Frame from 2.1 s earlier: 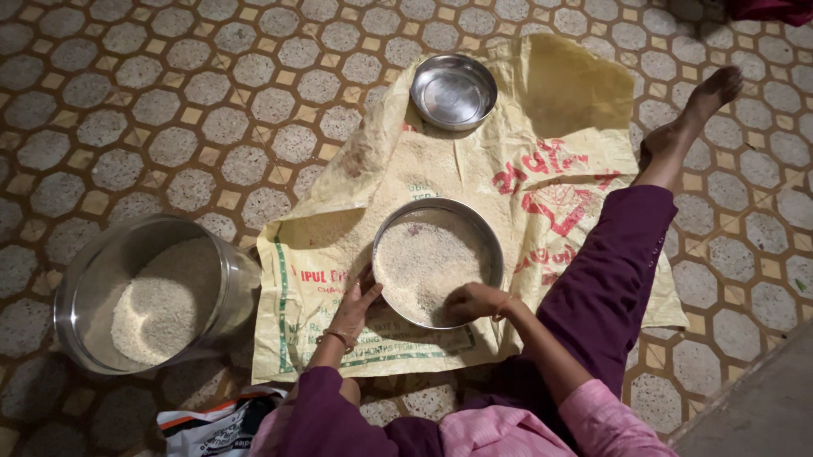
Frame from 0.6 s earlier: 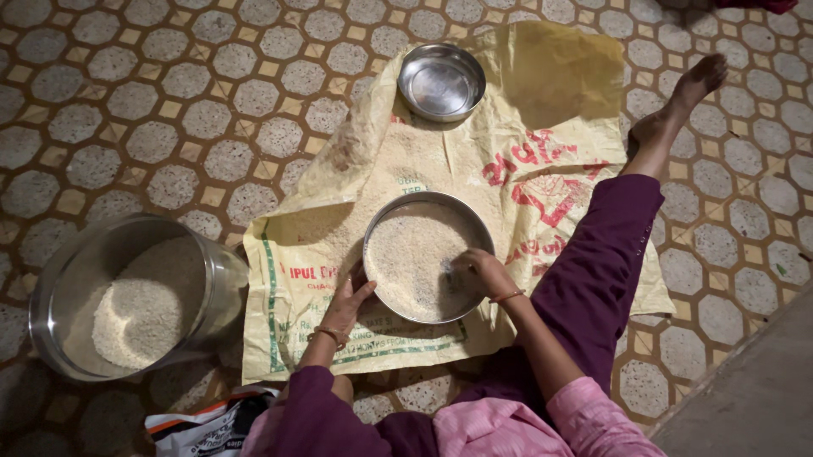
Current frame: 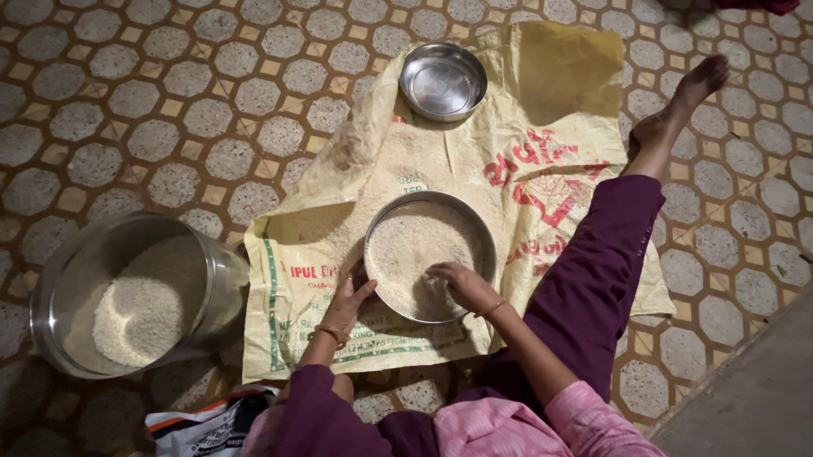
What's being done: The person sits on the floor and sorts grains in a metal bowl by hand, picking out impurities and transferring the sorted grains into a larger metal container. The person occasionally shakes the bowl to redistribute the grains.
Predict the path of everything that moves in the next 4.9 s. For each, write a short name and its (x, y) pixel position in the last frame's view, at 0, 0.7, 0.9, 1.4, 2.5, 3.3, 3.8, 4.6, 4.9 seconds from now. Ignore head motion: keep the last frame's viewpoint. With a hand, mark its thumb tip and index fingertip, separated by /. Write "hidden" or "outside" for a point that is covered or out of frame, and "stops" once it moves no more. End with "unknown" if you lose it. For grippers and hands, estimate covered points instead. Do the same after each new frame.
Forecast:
right hand: (445, 277)/(425, 274) (411, 267)/(402, 268) (449, 265)/(433, 243) (439, 268)/(445, 242) (437, 252)/(431, 232) (414, 281)/(402, 272) (400, 243)/(401, 211) (442, 278)/(428, 271) (414, 306)/(405, 295)

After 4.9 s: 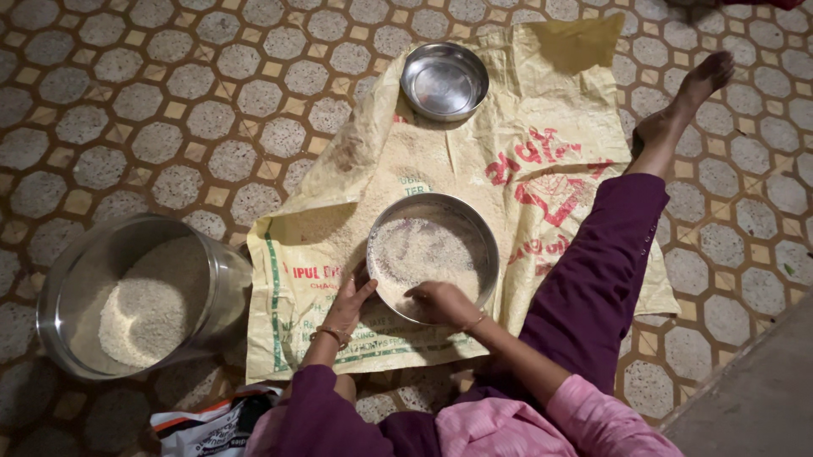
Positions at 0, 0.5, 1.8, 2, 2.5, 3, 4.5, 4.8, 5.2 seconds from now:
right hand: (416, 306)/(407, 295) (426, 233)/(426, 239) (458, 257)/(449, 240) (461, 283)/(452, 280) (460, 276)/(450, 278) (438, 303)/(432, 303) (400, 297)/(390, 295) (449, 269)/(441, 257) (422, 306)/(413, 300)

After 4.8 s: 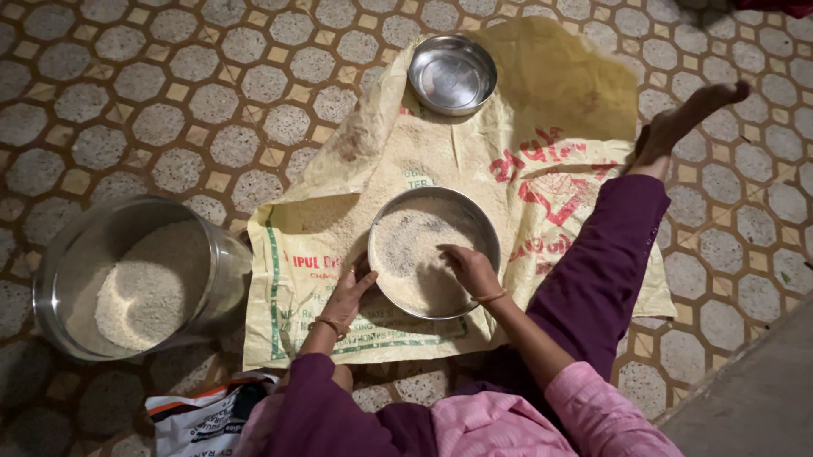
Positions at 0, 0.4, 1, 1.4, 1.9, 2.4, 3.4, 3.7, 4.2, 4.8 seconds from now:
round metal sieve: (434, 254) (434, 252) (434, 254) (434, 253) (435, 256) (436, 254) (434, 252) (434, 251) (436, 249) (448, 225)
left hand: (376, 273)/(359, 255) (374, 273)/(355, 258) (377, 272)/(357, 258) (378, 273)/(358, 256) (378, 278)/(368, 254) (377, 276)/(360, 258) (376, 272)/(357, 252) (377, 274)/(363, 249) (365, 271)/(358, 250) (347, 255)/(362, 251)
right hand: (449, 262)/(442, 249) (421, 298)/(412, 291) (444, 235)/(449, 215) (390, 244)/(383, 223) (444, 271)/(435, 268) (430, 263)/(422, 260) (470, 260)/(466, 242) (489, 263)/(492, 258) (488, 269)/(478, 274) (488, 261)/(485, 259)

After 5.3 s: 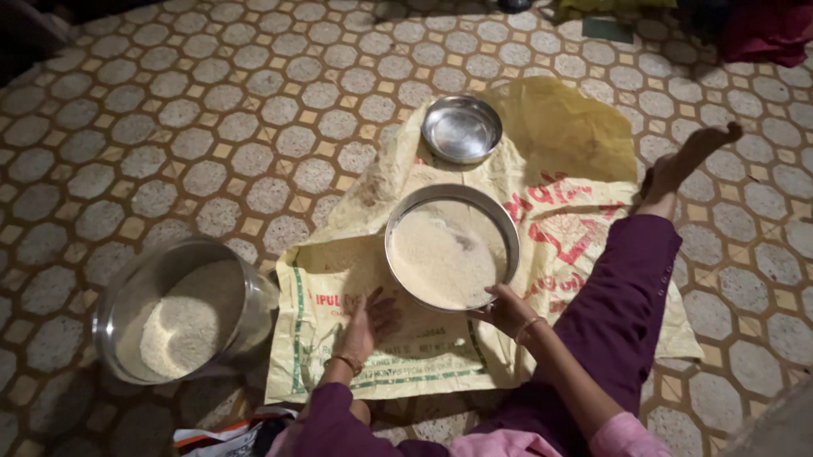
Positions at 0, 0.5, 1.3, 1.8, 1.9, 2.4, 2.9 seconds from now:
round metal sieve: (452, 248) (276, 174) (81, 352) (194, 166) (290, 147) (378, 219) (316, 176)
left hand: (360, 294)/(383, 288) (366, 292)/(383, 289) (369, 302)/(391, 292) (368, 293)/(381, 290) (363, 291)/(380, 285) (353, 270)/(356, 269) (314, 249)/(322, 248)
right hand: (491, 289)/(482, 294) (348, 231)/(366, 197) (227, 337)/(193, 299) (295, 261)/(322, 208) (347, 235)/(378, 193) (432, 250)/(428, 246) (371, 263)/(367, 242)

